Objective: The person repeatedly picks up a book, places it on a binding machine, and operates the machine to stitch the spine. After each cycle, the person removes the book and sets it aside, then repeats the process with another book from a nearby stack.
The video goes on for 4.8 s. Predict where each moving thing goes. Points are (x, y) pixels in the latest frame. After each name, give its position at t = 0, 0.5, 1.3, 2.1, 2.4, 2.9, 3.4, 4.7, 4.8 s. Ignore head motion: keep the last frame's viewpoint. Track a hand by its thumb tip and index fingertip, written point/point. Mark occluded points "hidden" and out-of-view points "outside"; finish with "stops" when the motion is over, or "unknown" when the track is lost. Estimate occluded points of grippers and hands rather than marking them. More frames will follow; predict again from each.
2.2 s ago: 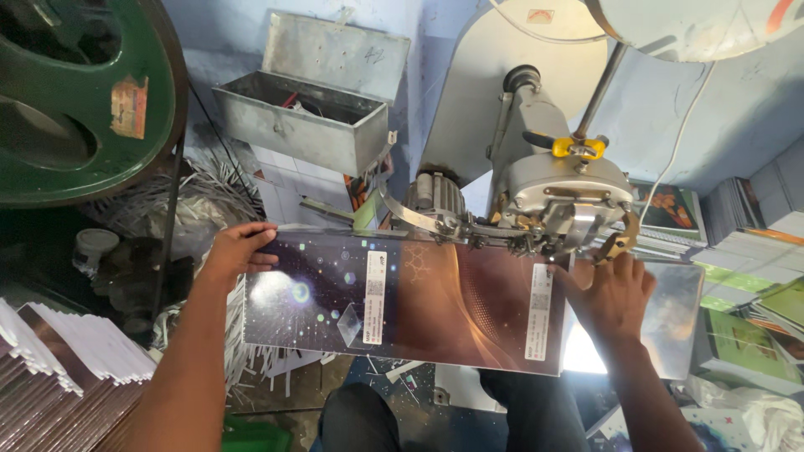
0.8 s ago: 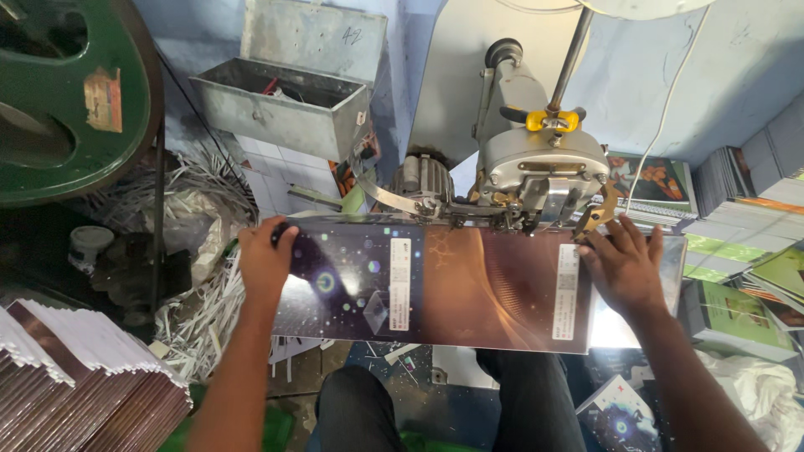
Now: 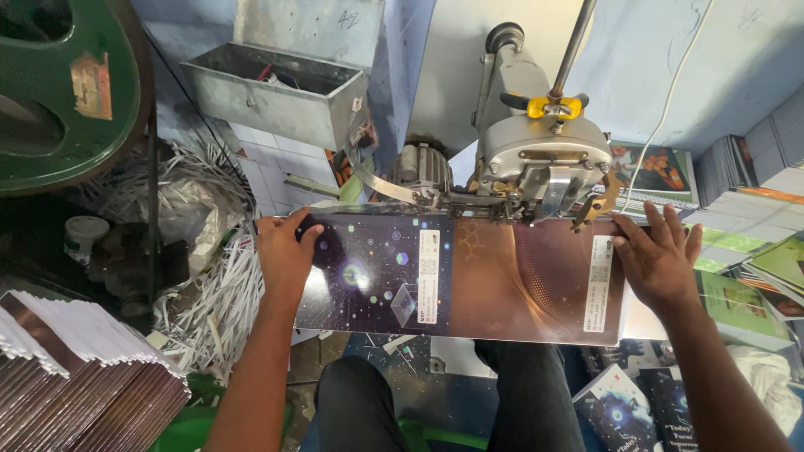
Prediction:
long purple and brown book: (457, 279) (498, 282) (521, 285) (543, 287) (553, 287) (592, 290) (608, 292) (670, 297) (674, 298)
left hand: (321, 230)/(306, 209) (361, 235)/(345, 212) (373, 252)/(361, 232) (400, 260)/(394, 238) (411, 261)/(405, 237) (447, 265)/(444, 240) (460, 264)/(456, 238) (512, 282)/(506, 250) (513, 282)/(508, 251)
right hand: (616, 245)/(617, 219) (663, 247)/(664, 222) (590, 249)/(591, 234) (551, 255)/(568, 223) (547, 256)/(558, 224) (560, 263)/(573, 234) (573, 262)/(589, 230) (590, 271)/(591, 237) (621, 279)/(611, 224)

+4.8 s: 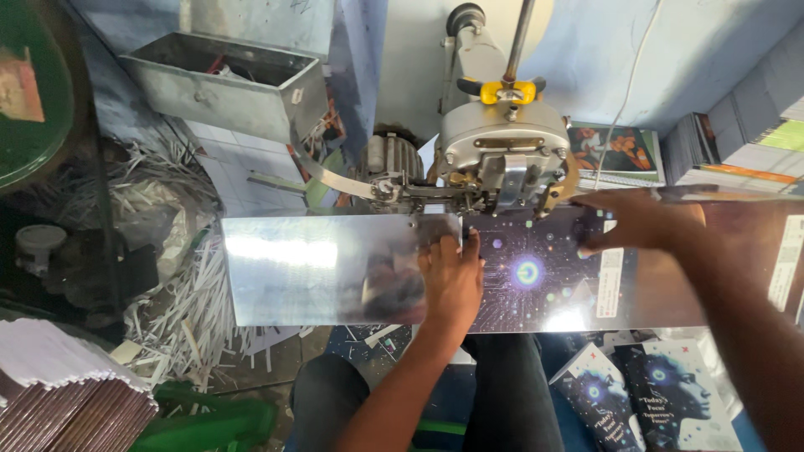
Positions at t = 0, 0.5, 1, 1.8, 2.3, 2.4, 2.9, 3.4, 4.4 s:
long purple and brown book: (634, 267) (652, 273) (749, 324) outside outside outside outside outside hidden
left hand: (481, 263)/(474, 232) (492, 270)/(490, 232) (554, 290)/(561, 251) (551, 292)/(558, 255) (553, 290)/(563, 254) (554, 290)/(565, 255) (528, 278)/(530, 275) (464, 276)/(462, 271) (283, 285)/(263, 245)
right hand: (585, 253)/(575, 199) (657, 258)/(641, 204) (784, 329)/(786, 313) outside outside/(789, 416) (780, 439)/(798, 409) (741, 327)/(776, 297) (603, 265)/(611, 231) (347, 250)/(329, 215)

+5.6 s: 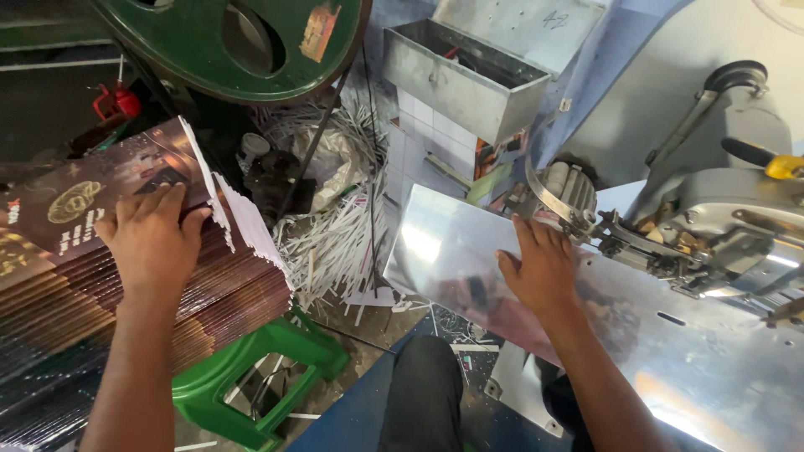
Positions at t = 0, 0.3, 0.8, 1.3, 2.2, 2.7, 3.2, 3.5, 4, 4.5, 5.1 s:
long purple and brown book: (69, 207) (60, 216) (127, 244) (182, 244) (215, 239) (246, 239) (344, 245) (345, 246) (349, 248) (344, 243) (339, 233)
left hand: (205, 211)/(177, 195) (202, 215)/(191, 202) (306, 253)/(304, 223) (361, 236)/(346, 220) (306, 165)/(283, 152) (344, 177)/(320, 170) (275, 170)/(230, 154) (265, 172)/(210, 146) (182, 176)/(147, 167) (85, 257)/(91, 225) (77, 210)/(85, 203)
right hand: (500, 254)/(517, 216) (501, 253)/(520, 217) (377, 211)/(367, 219) (397, 214)/(386, 203) (407, 223)/(417, 189) (451, 266)/(439, 262) (537, 298)/(525, 294) (534, 297)/(521, 295) (540, 299)/(526, 294) (540, 291)/(529, 288) (566, 326)/(559, 304)

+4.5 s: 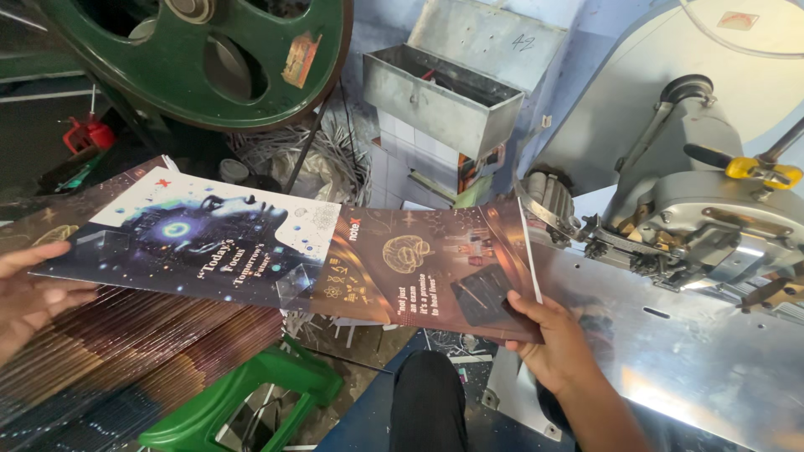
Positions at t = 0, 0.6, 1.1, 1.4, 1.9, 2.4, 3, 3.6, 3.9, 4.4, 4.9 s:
long purple and brown book: (320, 257) (314, 248) (327, 234) (331, 203) (370, 221) (414, 251) (465, 277) (499, 285) (498, 287) (497, 286) (531, 301)
left hand: (57, 286)/(63, 252) (48, 238)/(57, 230) (67, 181)/(71, 173) (100, 90)/(96, 81) (226, 108)/(227, 95) (304, 149)/(304, 137) (359, 181)/(359, 168) (385, 189)/(384, 178) (385, 190)/(386, 180) (382, 192)/(380, 178) (411, 204)/(407, 190)
right hand: (516, 295)/(505, 293) (542, 328)/(536, 307) (535, 347)/(528, 344) (516, 301)/(516, 308) (541, 277)/(534, 286) (577, 276)/(586, 292) (641, 298)/(652, 330) (677, 314)/(724, 296) (677, 316)/(697, 293) (677, 313)/(691, 291) (723, 338)/(741, 314)

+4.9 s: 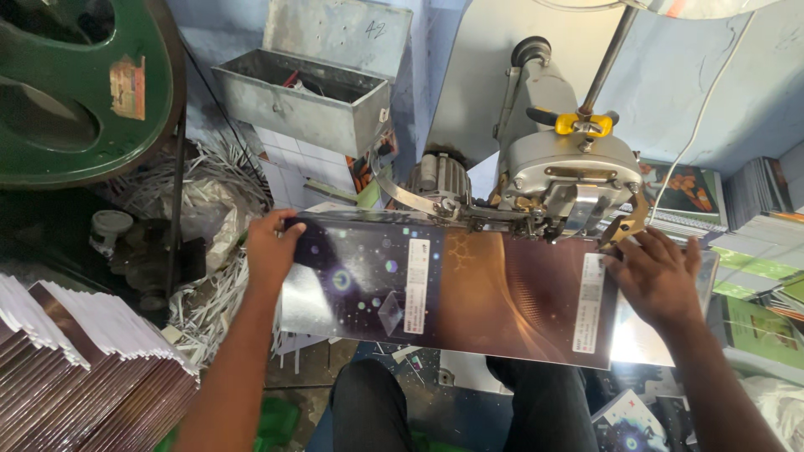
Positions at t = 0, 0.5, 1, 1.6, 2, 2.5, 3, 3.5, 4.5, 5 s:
long purple and brown book: (443, 289) (463, 291) (488, 294) (516, 297) (520, 295) (562, 300) (575, 305) (602, 301) (643, 304) (666, 306)
left hand: (301, 228)/(291, 214) (320, 231)/(310, 216) (346, 232)/(336, 217) (368, 236)/(357, 220) (374, 235)/(358, 228) (409, 260)/(402, 237) (417, 264)/(411, 239) (446, 268)/(444, 242) (481, 266)/(485, 243) (502, 276)/(516, 246)
right hand: (611, 268)/(620, 241) (633, 269)/(639, 240) (664, 269)/(667, 241) (689, 268)/(694, 245) (656, 255)/(663, 240) (592, 260)/(603, 250) (606, 262)/(614, 244) (568, 265)/(573, 237) (587, 264)/(599, 235) (570, 276)/(580, 236)

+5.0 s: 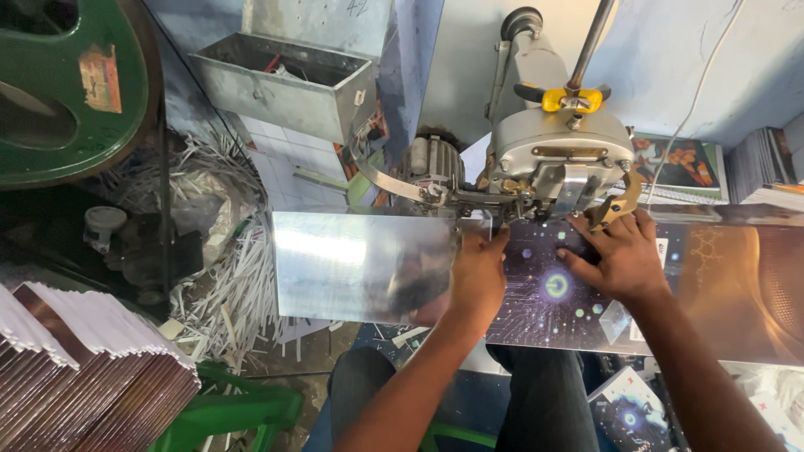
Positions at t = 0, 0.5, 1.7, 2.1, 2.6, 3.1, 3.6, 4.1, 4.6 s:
long purple and brown book: (660, 288) (678, 291) outside outside outside outside stops
left hand: (493, 259)/(507, 228) (507, 258)/(517, 230) (520, 271)/(524, 240) (517, 273)/(522, 240) (511, 271)/(517, 239) (512, 272)/(516, 239) (512, 275)/(516, 239) (490, 268)/(480, 261) (420, 262)/(412, 256)
right hand: (563, 258)/(574, 217) (573, 260)/(582, 218) outside outside outside outside outside (668, 279)/(683, 250) (477, 280)/(464, 246)

